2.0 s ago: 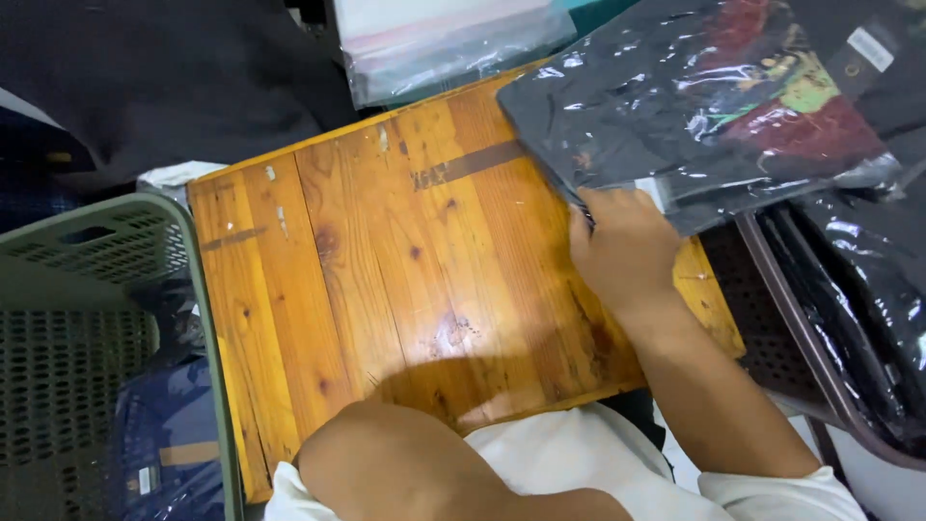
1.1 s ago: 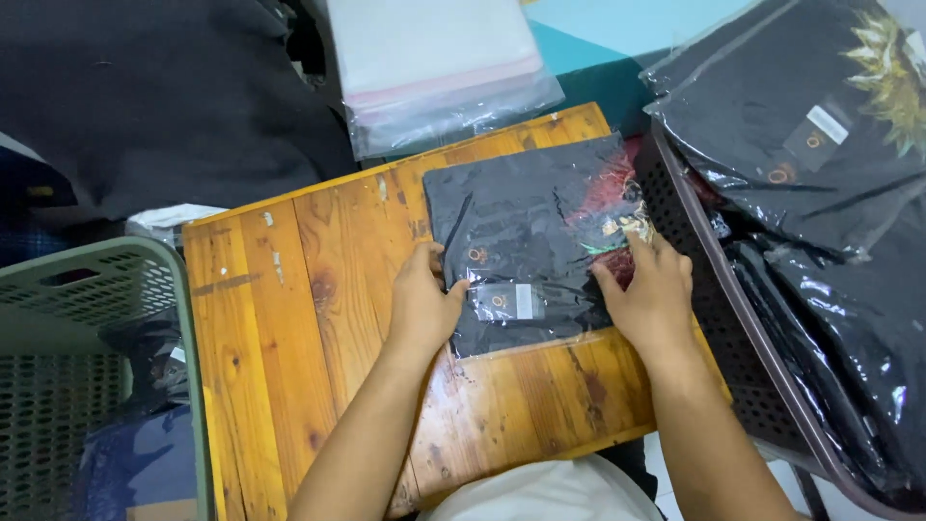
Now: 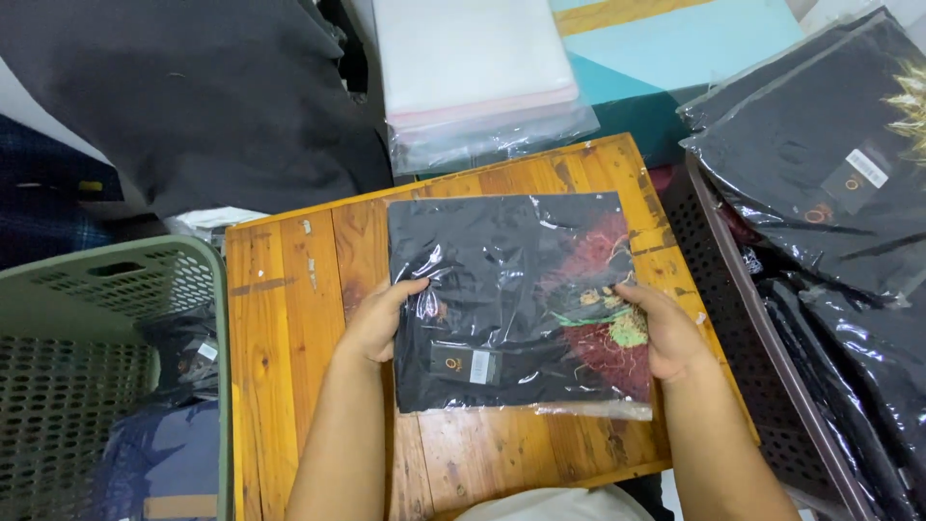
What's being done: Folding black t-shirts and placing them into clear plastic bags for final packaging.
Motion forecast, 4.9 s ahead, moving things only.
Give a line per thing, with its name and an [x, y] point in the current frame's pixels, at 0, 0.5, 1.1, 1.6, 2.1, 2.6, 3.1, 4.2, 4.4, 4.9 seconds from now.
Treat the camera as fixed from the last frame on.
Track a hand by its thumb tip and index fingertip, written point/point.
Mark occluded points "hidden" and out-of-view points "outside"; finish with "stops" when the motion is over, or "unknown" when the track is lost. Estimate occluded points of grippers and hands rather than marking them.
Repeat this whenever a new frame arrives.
black t-shirt with red graphic: [518, 304] [511, 299] [522, 341] [520, 343] [527, 376] [522, 361] [532, 371] [512, 375] stops
wrinkled clear plastic bag: [518, 304] [511, 302] [522, 341] [520, 343] [527, 376] [522, 361] [532, 371] [512, 372] stops
left hand: [427, 281]/[431, 270] [418, 283]/[420, 266] [379, 268]/[435, 245] [392, 259]/[432, 256] [429, 287]/[440, 285] [397, 268]/[432, 267] [433, 291]/[434, 275] [498, 320]/[517, 297] [507, 316]/[515, 288] [511, 314]/[511, 288]
right hand: [635, 290]/[628, 281] [627, 289]/[620, 265] [607, 305]/[605, 280] [599, 315]/[591, 296] [614, 308]/[588, 306] [662, 291]/[601, 284] [607, 311]/[609, 304] [541, 334]/[533, 320] [541, 329]/[528, 317] [538, 324]/[535, 327]

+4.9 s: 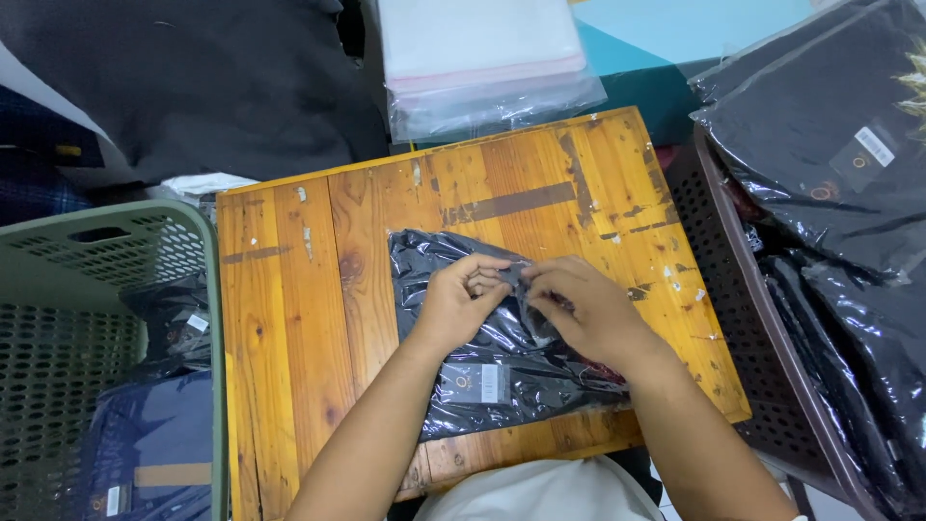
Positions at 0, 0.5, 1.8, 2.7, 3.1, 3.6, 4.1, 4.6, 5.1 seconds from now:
black t-shirt with red graphic: [509, 347] [513, 329] [478, 292] [479, 286] [483, 289] [490, 284] [517, 306] stops
wrinkled clear plastic bag: [509, 344] [519, 327] [506, 292] [511, 291] [487, 291] [432, 295] [212, 423] [339, 456] outside
left hand: [509, 290]/[510, 264] [490, 270]/[494, 257] [378, 238]/[350, 238] [356, 268]/[367, 278] [363, 277]/[367, 281] [277, 285]/[290, 288] [48, 472]/[4, 519] [306, 485]/[300, 455] outside
right hand: [537, 300]/[534, 302] [650, 234]/[654, 227] [653, 251]/[647, 255] [661, 296]/[619, 279] [567, 290]/[590, 287] [596, 276]/[602, 276] [531, 324]/[558, 260] [282, 513]/[255, 428] outside

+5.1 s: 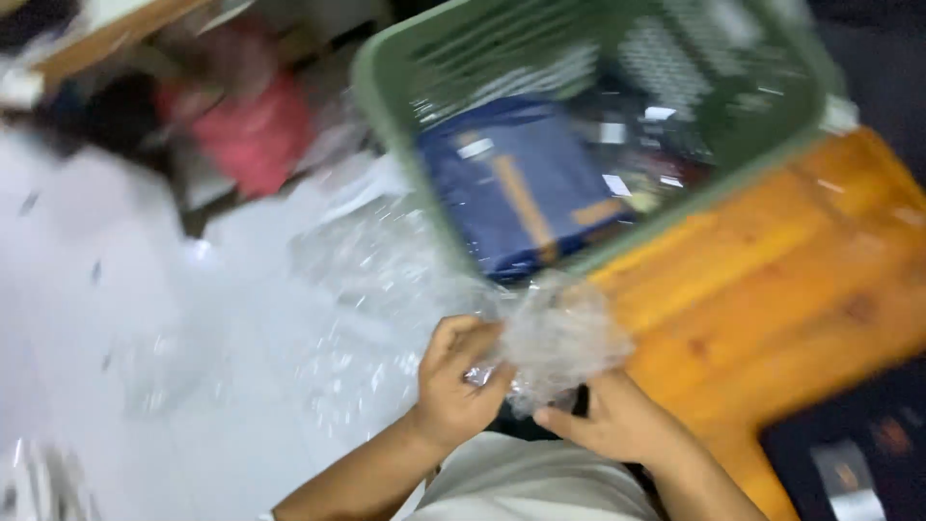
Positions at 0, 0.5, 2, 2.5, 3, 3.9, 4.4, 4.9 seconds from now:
wrinkled clear plastic bag: [553, 339] [388, 328] hidden hidden hidden hidden hidden hidden
left hand: [505, 355]/[500, 322] [380, 362]/[357, 326] [399, 292]/[387, 281] unknown
right hand: [539, 419]/[542, 358] [405, 365]/[405, 336] [517, 384]/[504, 356] [806, 440]/[816, 415] [838, 434]/[909, 411] [881, 428]/outside outside outside

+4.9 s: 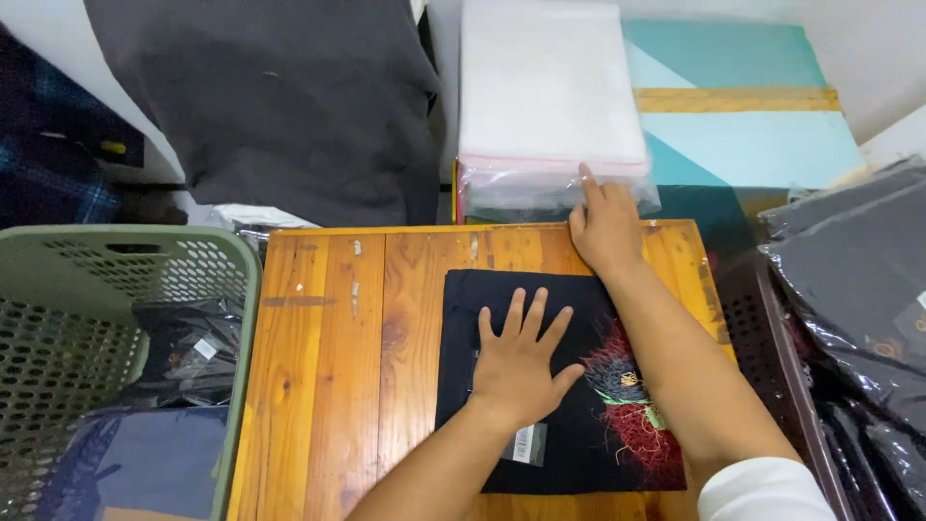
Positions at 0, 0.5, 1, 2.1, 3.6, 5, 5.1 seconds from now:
smooth clear plastic bag: [550, 90] [555, 90] [559, 104] [644, 339] [525, 391] [448, 380] [456, 380]
left hand: [581, 367]/[566, 312] [583, 364]/[569, 307] [585, 367]/[569, 314] [544, 400]/[559, 401] [451, 443]/[422, 384] [351, 412]/[343, 377] [374, 419]/[355, 375]
right hand: [579, 204]/[584, 172] [572, 178]/[564, 158] [574, 212]/[570, 214] [596, 427]/[598, 427] [539, 473]/[525, 415] [557, 313]/[568, 268] [565, 310]/[578, 267]

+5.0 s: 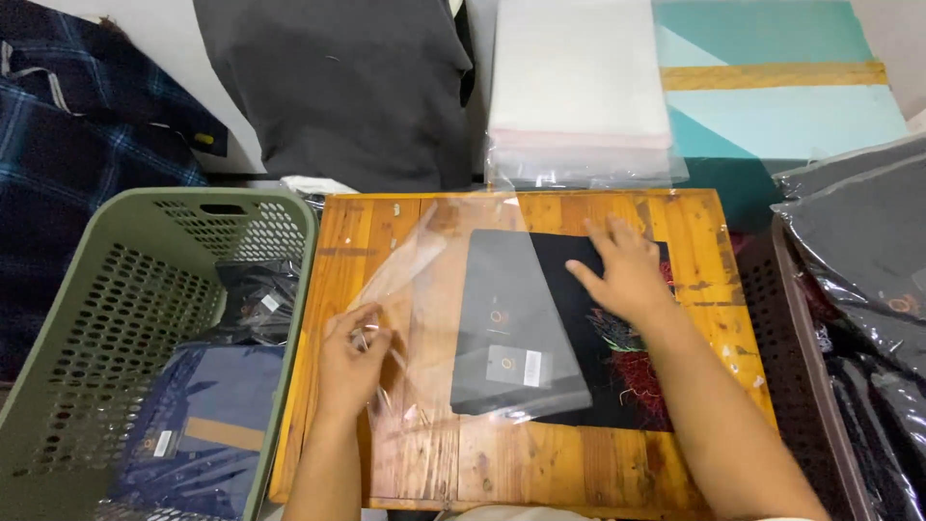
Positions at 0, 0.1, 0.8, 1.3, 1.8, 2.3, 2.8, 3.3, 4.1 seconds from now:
black t-shirt with red graphic: [567, 330] [570, 330] [599, 372] [596, 378] [596, 378] [596, 378] [599, 369] [590, 363] [607, 385]
smooth clear plastic bag: [466, 311] [473, 311] [486, 295] [479, 298] [448, 271] [450, 263] [441, 243] [433, 254] [450, 243]
left hand: [384, 335]/[379, 308] [403, 344]/[389, 308] [433, 347]/[404, 303] [430, 361]/[389, 309] [431, 337]/[372, 289] [457, 325]/[423, 280] [454, 310]/[464, 291] [454, 353]/[469, 319] [499, 317]/[490, 315]
right hand: [569, 265]/[582, 227] [577, 263]/[593, 227] [662, 367]/[706, 360] [577, 340]/[605, 310] [555, 255]/[569, 226] [565, 243]/[561, 220] [597, 265]/[619, 243] [602, 271]/[613, 264] [487, 376]/[542, 326]

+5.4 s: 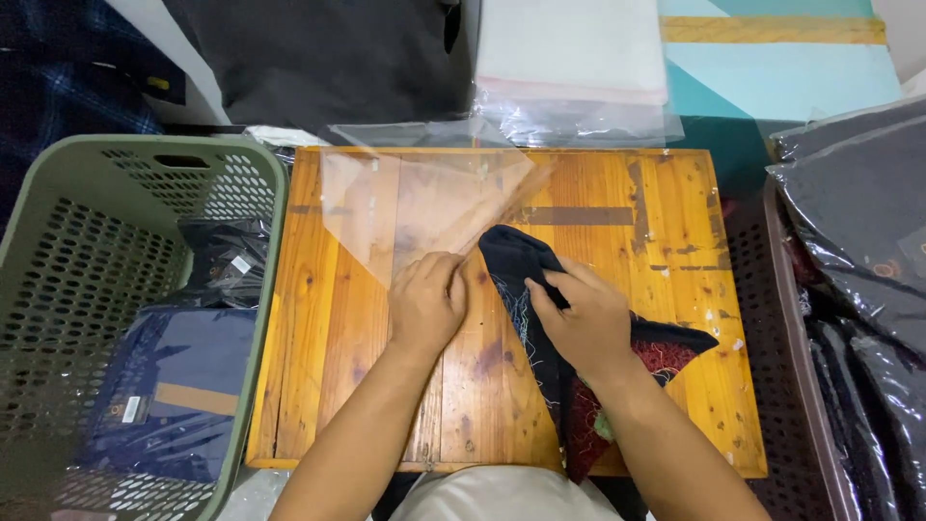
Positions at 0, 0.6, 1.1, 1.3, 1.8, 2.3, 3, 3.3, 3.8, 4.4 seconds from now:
black t-shirt with red graphic: [582, 350] [571, 348] [556, 337] [546, 331] [539, 327] [532, 319] [545, 338] [531, 351] stops
smooth clear plastic bag: [427, 200] [431, 208] [436, 196] [433, 191] [422, 192] [434, 185] [481, 181] [540, 190] [539, 195] [544, 206]
left hand: [457, 271]/[463, 263] [468, 281]/[463, 250] [461, 283]/[488, 264] [454, 284]/[483, 259] [447, 279]/[463, 277] [466, 278]/[484, 267] [470, 280]/[401, 239] [469, 293]/[437, 218] [449, 275]/[458, 251] [455, 302]/[470, 284]
right hand: [533, 279]/[540, 277] [504, 273]/[512, 266] [485, 261]/[496, 250] [493, 244]/[507, 237] [515, 235]/[513, 215] [542, 206]/[553, 196] [586, 240]/[594, 231] [611, 289]/[626, 288] [628, 280]/[635, 275] [637, 292]/[632, 283]

